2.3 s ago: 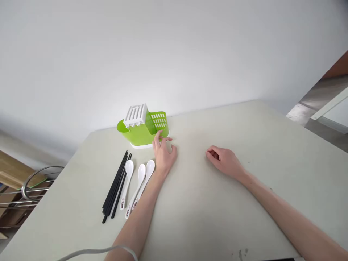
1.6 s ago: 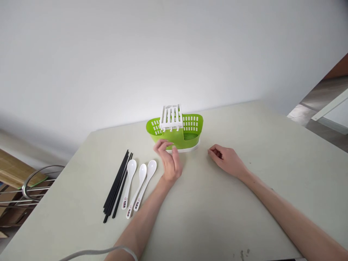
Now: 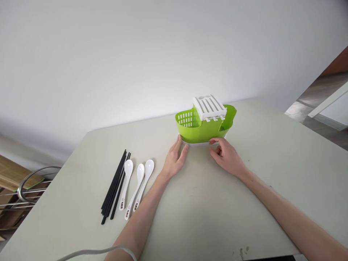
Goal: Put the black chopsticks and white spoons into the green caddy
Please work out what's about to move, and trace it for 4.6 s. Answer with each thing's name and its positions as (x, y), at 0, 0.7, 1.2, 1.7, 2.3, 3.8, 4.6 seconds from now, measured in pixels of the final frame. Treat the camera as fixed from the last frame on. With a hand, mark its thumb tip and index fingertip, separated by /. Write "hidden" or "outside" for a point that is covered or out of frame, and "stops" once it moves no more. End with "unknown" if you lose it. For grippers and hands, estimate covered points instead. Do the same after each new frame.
green utensil caddy: (206, 126) (206, 124) (206, 123) (205, 123) (205, 123) (195, 123) (194, 122)
left hand: (186, 146)/(183, 135) (192, 154)/(186, 137) (191, 155)/(187, 138) (189, 154)/(187, 138) (187, 152)/(178, 134) (185, 151)/(175, 133) (137, 162)/(136, 150)
right hand: (211, 149)/(210, 144) (210, 150)/(209, 147) (209, 150)/(208, 147) (214, 147)/(213, 144) (221, 142)/(229, 122) (222, 143)/(219, 134) (222, 145)/(218, 140)

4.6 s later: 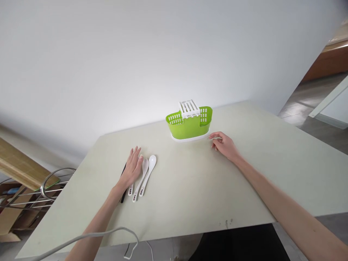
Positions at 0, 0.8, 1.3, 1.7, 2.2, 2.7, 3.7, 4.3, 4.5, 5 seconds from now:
bunch of white spoons: (143, 175) (154, 182) (201, 176) (220, 170) (217, 164) stops
bundle of black chopsticks: (123, 194) (123, 194) (123, 194) (123, 194) (123, 194) (124, 179) (146, 183) (172, 185) (179, 185) (181, 179)
left hand: (142, 157)/(141, 148) (164, 163)/(160, 149) (203, 156)/(201, 143) (220, 151)/(213, 136) (186, 147)/(185, 141) (135, 157)/(130, 149) (155, 159)/(153, 151) (177, 159)/(174, 149) (183, 159)/(180, 148) (176, 152)/(176, 145)
right hand: (214, 142)/(211, 138) (213, 141)/(210, 138) (219, 138)/(218, 135) (224, 136)/(222, 135) (223, 138)/(220, 136) stops

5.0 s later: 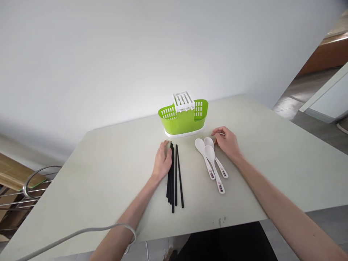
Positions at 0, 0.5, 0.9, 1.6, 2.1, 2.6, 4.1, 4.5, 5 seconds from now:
pair of black chopsticks: hidden hidden hidden hidden hidden hidden (168, 173) (168, 172) (145, 155)
left hand: (169, 149)/(169, 142) (174, 154)/(168, 139) (181, 165)/(173, 140) (172, 156)/(169, 141) (167, 152)/(167, 143) (169, 153)/(168, 143) (168, 153)/(166, 146) (169, 153)/(166, 150) (156, 150)/(158, 150)

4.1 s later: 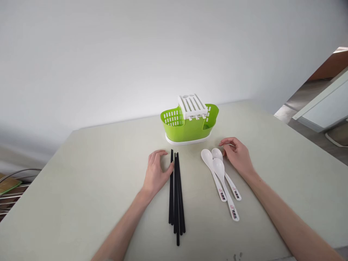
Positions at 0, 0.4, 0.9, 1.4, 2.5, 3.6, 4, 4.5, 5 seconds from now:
pair of black chopsticks: (171, 188) (170, 187) (143, 165) (145, 163) (136, 155) (173, 169) (171, 164) stops
left hand: (171, 163)/(168, 155) (171, 163)/(168, 159) (157, 159)/(159, 159) (158, 157)/(159, 157) (123, 149)/(141, 151) (157, 154)/(155, 173) (158, 152)/(166, 165) (160, 154)/(172, 158) (161, 154)/(173, 161)
right hand: (225, 147)/(222, 144) (225, 146)/(222, 144) (225, 147)/(222, 144) (225, 146)/(222, 143) (225, 146)/(222, 144) (213, 174)/(203, 166) (206, 162)/(193, 160) (205, 160)/(192, 159) (202, 165)/(190, 163)

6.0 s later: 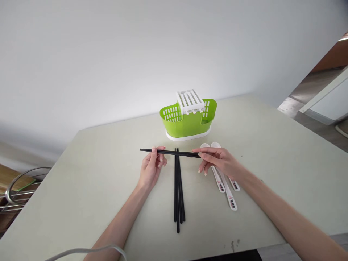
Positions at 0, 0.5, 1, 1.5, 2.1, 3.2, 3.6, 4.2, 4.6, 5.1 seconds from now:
pair of black chopsticks: (171, 152) (170, 149) (170, 150) (172, 148) (166, 144) (154, 103) (158, 102) stops
left hand: (156, 147)/(165, 148) (150, 146)/(159, 146) (153, 147)/(162, 146) (153, 146)/(159, 146) (145, 143)/(151, 143) (151, 92)/(151, 101) (157, 94)/(157, 101) (160, 97)/(158, 106) (158, 106)/(154, 112) (177, 153)/(170, 155)
right hand: (202, 155)/(191, 151) (203, 149)/(198, 150) (203, 148)/(200, 150) (204, 147)/(203, 150) (217, 135)/(213, 137) (225, 129)/(224, 133) (223, 129)/(223, 133) (222, 129)/(222, 133) stops

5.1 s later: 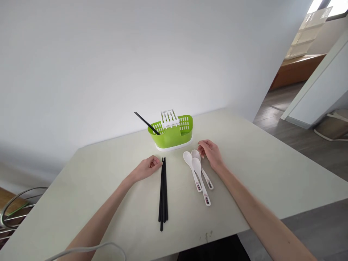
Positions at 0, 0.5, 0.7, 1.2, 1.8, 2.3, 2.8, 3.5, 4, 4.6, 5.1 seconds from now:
pair of black chopsticks: hidden hidden hidden (162, 194) (156, 197) (151, 172) (143, 149) (157, 159) stops
left hand: (163, 163)/(159, 166) (162, 172)/(159, 172) (162, 172)/(159, 172) (163, 172)/(160, 173) (157, 175)/(154, 179) (148, 174)/(149, 179) (141, 142)/(141, 144) (146, 152)/(147, 154) (147, 154)/(148, 155) (146, 156)/(145, 157) (146, 157)/(146, 155)
right hand: (198, 142)/(200, 146) (198, 142)/(200, 146) (198, 142)/(199, 146) (197, 143)/(199, 147) (197, 144)/(199, 148) (197, 144)/(199, 148) (197, 143)/(199, 147) (184, 161)/(184, 164) (176, 172)/(178, 173) (178, 168)/(173, 167) (179, 165)/(172, 163)

